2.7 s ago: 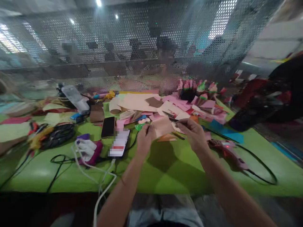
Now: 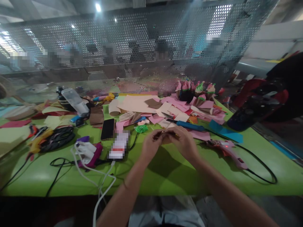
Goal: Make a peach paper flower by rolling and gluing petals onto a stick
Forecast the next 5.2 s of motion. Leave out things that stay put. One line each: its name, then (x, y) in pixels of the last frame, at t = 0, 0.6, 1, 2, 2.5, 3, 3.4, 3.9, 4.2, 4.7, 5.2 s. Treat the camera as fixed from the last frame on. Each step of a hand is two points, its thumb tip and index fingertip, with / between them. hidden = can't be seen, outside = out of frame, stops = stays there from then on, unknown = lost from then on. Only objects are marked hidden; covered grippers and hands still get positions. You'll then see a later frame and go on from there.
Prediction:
peach paper sheet: (166, 134) (159, 133) (161, 134) (163, 135) (163, 134) (163, 135) (164, 135) (156, 131) (162, 133) stops
left hand: (164, 135)/(166, 132) (151, 126)/(150, 128) (156, 128)/(154, 130) (155, 127)/(155, 131) (154, 127)/(154, 131) (156, 127)/(156, 131) (157, 128)/(156, 132) (149, 125)/(149, 129) (154, 128)/(153, 131) (161, 131)/(158, 133) (164, 137)/(162, 134)
right hand: (168, 134)/(164, 135) (172, 129)/(171, 124) (172, 131)/(171, 129) (169, 129)/(170, 130) (169, 131)/(170, 132) (169, 127)/(172, 134) (168, 132)/(167, 132) (175, 123)/(177, 128) (167, 133)/(165, 125) (167, 131)/(170, 131) (166, 133)/(169, 134)

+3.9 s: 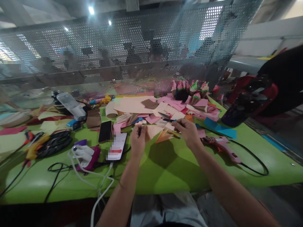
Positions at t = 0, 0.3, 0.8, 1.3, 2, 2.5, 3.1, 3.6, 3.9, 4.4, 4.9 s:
peach paper sheet: (153, 131) (158, 133) (158, 133) (159, 133) (163, 135) (159, 136) (160, 137) (164, 142) (164, 141) (157, 137) (167, 123)
left hand: (146, 125)/(146, 130) (150, 128)/(150, 131) (157, 131)/(154, 133) (161, 136)/(159, 134) (160, 141)/(160, 143) (158, 132)/(158, 134) (163, 135)/(164, 136) (163, 145)/(165, 146) (164, 143)/(166, 144) (159, 134)/(159, 136) (166, 140)/(163, 137)
right hand: (170, 122)/(173, 127) (162, 132)/(161, 125) (163, 130)/(166, 131) (162, 133)/(165, 134) (161, 134)/(163, 135) (162, 133)/(167, 133) (160, 135)/(164, 135) (163, 133)/(166, 133) (170, 125)/(171, 126) (161, 132)/(164, 136) (170, 125)/(173, 127)

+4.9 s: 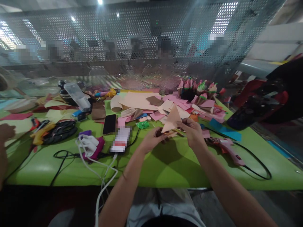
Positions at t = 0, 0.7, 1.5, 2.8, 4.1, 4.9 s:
peach paper sheet: (172, 120) (171, 121) (162, 129) (161, 129) (162, 130) (169, 139)
left hand: (171, 137)/(168, 134) (165, 129)/(161, 136) (162, 129)/(159, 130) (164, 130)/(163, 128) (167, 132)/(166, 131) (170, 144)/(168, 145)
right hand: (176, 122)/(178, 124) (175, 123)/(177, 125) (173, 123)/(176, 128) (172, 129)/(170, 126) (165, 132)/(168, 132) (174, 124)/(175, 125)

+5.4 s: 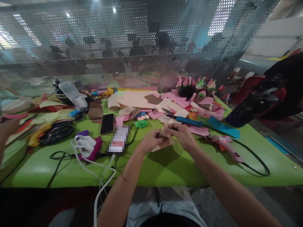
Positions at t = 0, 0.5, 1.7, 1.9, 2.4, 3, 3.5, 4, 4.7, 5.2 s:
peach paper sheet: (164, 138) (158, 131) (166, 125) (164, 129) (161, 127) (161, 132) (160, 132) (163, 130) stops
right hand: (165, 130)/(168, 133) (164, 129)/(168, 131) (172, 125)/(176, 129) (168, 126)/(171, 131) (167, 128)/(169, 127) (169, 130)/(168, 127) (171, 129)/(167, 128) (169, 128)/(169, 125) (170, 126)/(171, 125) (169, 124)/(171, 128)

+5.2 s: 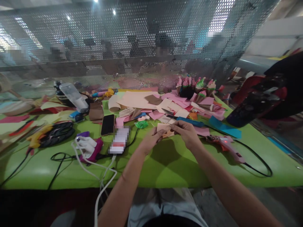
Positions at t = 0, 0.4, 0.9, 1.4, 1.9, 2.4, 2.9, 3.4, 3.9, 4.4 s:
left hand: (167, 129)/(165, 133) (167, 129)/(162, 137) (167, 129)/(162, 137) (167, 130)/(161, 138) (166, 129)/(161, 134) (164, 131)/(162, 135) (165, 134)/(167, 137) (166, 133)/(165, 137) (163, 129)/(160, 134) (162, 128)/(159, 133)
right hand: (169, 124)/(171, 129) (170, 124)/(173, 128) (167, 128)/(168, 124) (168, 128)/(168, 124) (168, 127)/(168, 122) (168, 127)/(169, 127) (167, 128)/(168, 129) (168, 126)/(168, 127) (169, 125)/(171, 127) (169, 125)/(171, 125)

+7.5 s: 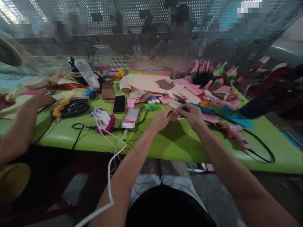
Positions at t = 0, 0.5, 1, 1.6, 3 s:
peach paper sheet: (174, 114) (171, 114) (171, 114) (171, 116) (175, 155)
left hand: (173, 113)/(172, 115) (168, 111)/(167, 114) (168, 111)/(166, 116) (169, 112)/(166, 116) (179, 157)/(183, 154)
right hand: (175, 109)/(178, 110) (175, 108)/(175, 111) (175, 108)/(175, 111) (175, 113)/(177, 116) (144, 114)/(141, 115)

